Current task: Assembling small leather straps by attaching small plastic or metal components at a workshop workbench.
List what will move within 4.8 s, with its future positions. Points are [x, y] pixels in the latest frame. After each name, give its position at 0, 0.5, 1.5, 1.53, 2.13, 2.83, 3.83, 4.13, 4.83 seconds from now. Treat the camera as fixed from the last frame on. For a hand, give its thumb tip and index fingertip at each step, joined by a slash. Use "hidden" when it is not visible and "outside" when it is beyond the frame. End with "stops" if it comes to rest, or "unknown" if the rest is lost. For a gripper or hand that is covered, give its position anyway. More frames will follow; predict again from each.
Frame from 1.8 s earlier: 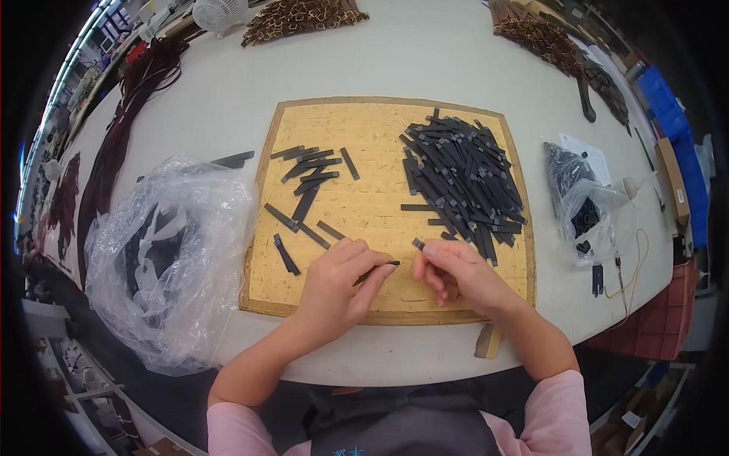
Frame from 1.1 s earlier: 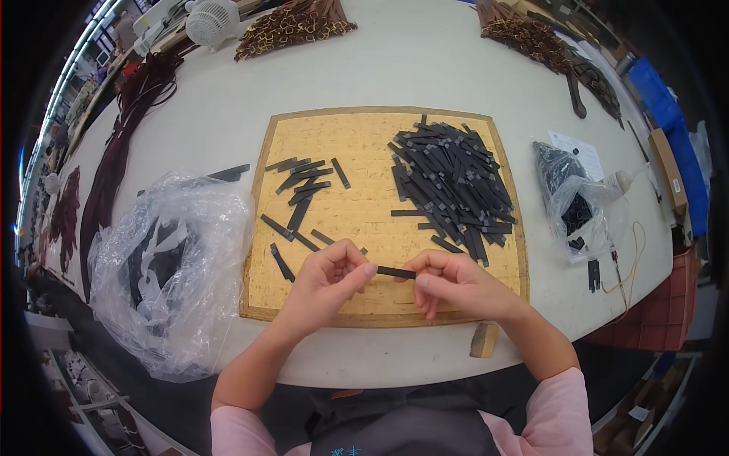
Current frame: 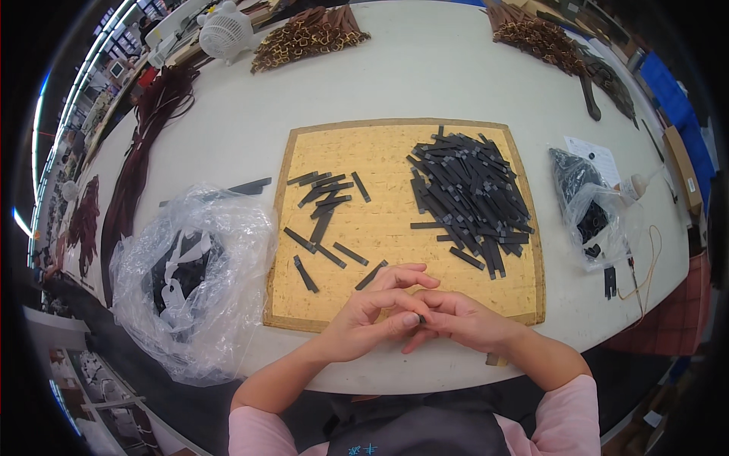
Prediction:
short black leather strip (loop piece): [420, 319] [427, 288] [428, 285] [428, 286] [426, 289] [415, 281] [445, 288] [426, 306] [420, 307]
left hand: [416, 321]/[429, 320] [417, 301]/[419, 288] [420, 291]/[418, 284] [420, 292]/[418, 284] [417, 296]/[415, 288] outside [424, 297]/[433, 267] [423, 314]/[432, 297] [410, 308]/[413, 305]
right hand: [422, 305]/[406, 308] [430, 299]/[421, 281] [434, 288]/[429, 277] [435, 288]/[430, 277] [434, 288]/[427, 280] [429, 278]/[418, 274] [448, 279]/[438, 281] [434, 294]/[425, 296] [427, 307]/[412, 301]

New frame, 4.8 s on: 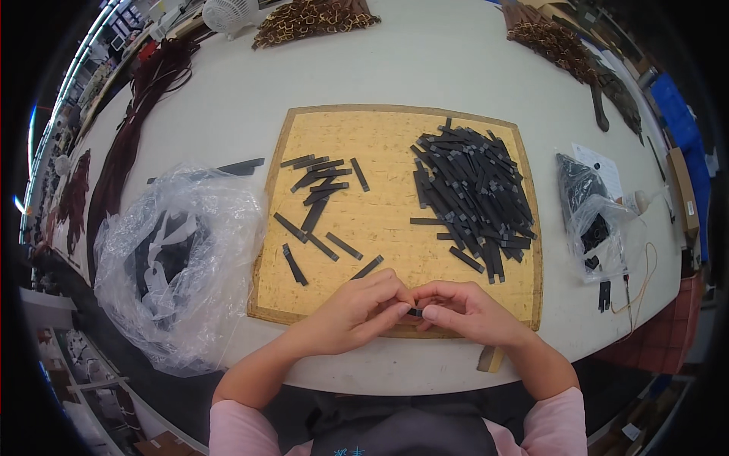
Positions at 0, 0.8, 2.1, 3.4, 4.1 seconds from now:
short black leather strip (loop piece): [415, 311] [415, 293] [421, 300] [416, 304] [412, 300]
left hand: [404, 312]/[407, 308] [403, 299]/[401, 292] [414, 308]/[414, 300] [409, 311]/[405, 308] [408, 303]/[402, 304]
right hand: [422, 312]/[406, 303] [422, 300]/[424, 288] [429, 304]/[433, 294] [420, 311]/[422, 303] [417, 300]/[419, 305]

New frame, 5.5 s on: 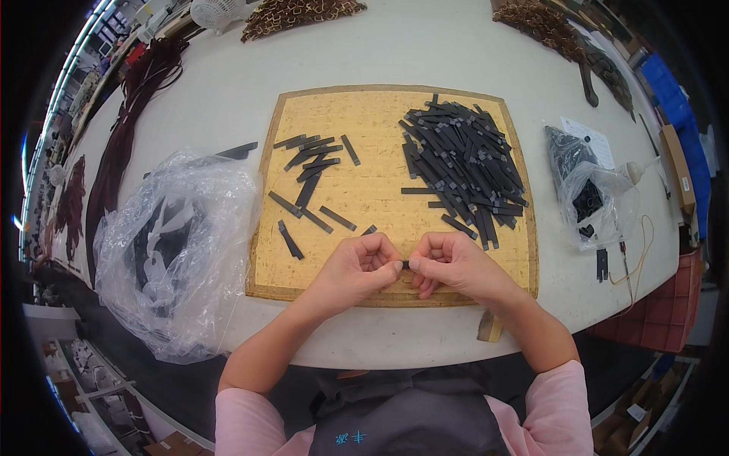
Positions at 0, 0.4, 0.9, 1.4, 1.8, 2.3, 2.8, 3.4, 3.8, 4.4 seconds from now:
short black leather strip (loop piece): hidden [405, 264] [405, 265] [405, 263] [405, 265] [410, 272] [415, 275] stops

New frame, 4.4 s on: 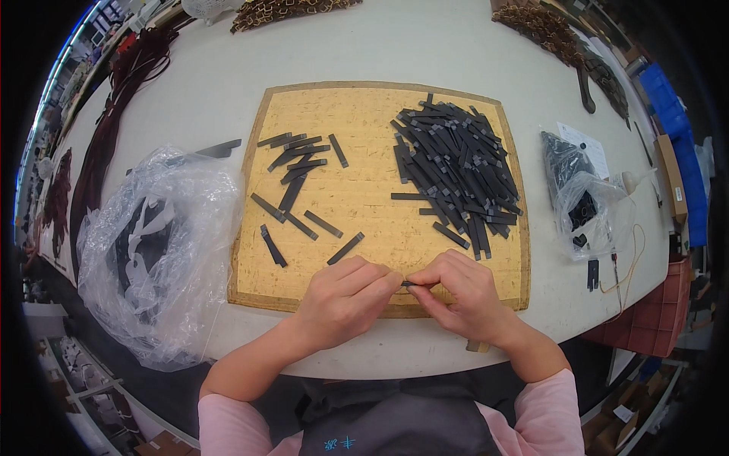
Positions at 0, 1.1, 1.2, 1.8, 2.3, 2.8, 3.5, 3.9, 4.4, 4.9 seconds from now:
left hand: [383, 288]/[398, 278] [382, 286]/[394, 274] [382, 287]/[394, 276] [396, 291]/[404, 277] [401, 302]/[408, 286] [396, 290]/[404, 275] [400, 296]/[406, 286] [396, 283]/[398, 270] [405, 284]/[402, 275] [410, 287]/[405, 280]
right hand: [416, 289]/[420, 282] [407, 289]/[413, 281] [407, 288]/[413, 280] [413, 278]/[414, 282] [405, 292]/[408, 293] [420, 279]/[409, 283] [408, 287]/[408, 283] [408, 281]/[408, 280] [420, 269]/[420, 270] [421, 270]/[424, 269]

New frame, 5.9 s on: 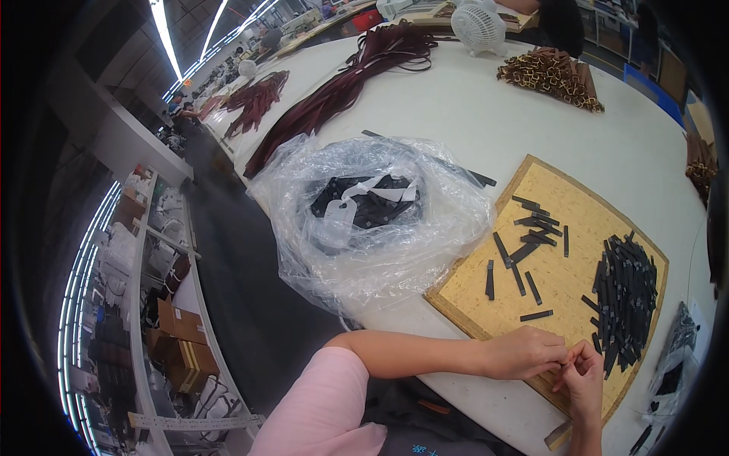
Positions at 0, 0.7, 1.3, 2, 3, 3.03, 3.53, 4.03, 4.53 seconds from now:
left hand: [555, 369]/[557, 362] [547, 351]/[560, 343] [553, 346]/[554, 342] [557, 347]/[554, 347] [555, 351]/[559, 349] [555, 350]/[559, 349] [551, 347]/[548, 346] [556, 347]/[557, 348] [556, 352]/[560, 347]
right hand: [564, 362]/[567, 361] [561, 360]/[566, 352] [559, 354]/[566, 347] [563, 346]/[564, 347] [559, 358]/[569, 344] [560, 358]/[569, 344] [550, 359]/[561, 346] [557, 357]/[568, 343] [561, 358]/[570, 341]

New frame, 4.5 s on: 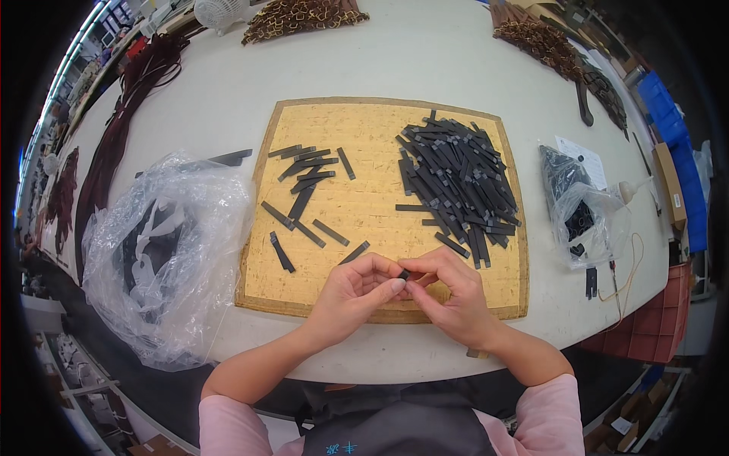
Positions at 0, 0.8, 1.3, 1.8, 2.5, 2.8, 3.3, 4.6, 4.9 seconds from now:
left hand: [398, 283]/[402, 274] [402, 281]/[404, 275] [401, 272]/[391, 281] [397, 272]/[406, 265] [403, 285]/[405, 259] [404, 288]/[407, 264] [402, 286]/[405, 265] [374, 267]/[382, 262] [272, 188]/[278, 177]
right hand: [411, 283]/[405, 264] [415, 283]/[406, 260] [387, 300]/[398, 264] [409, 277]/[409, 253] [415, 272]/[399, 262] [416, 269]/[408, 252] [412, 279]/[410, 270] [533, 271]/[537, 269] [553, 247]/[552, 244]

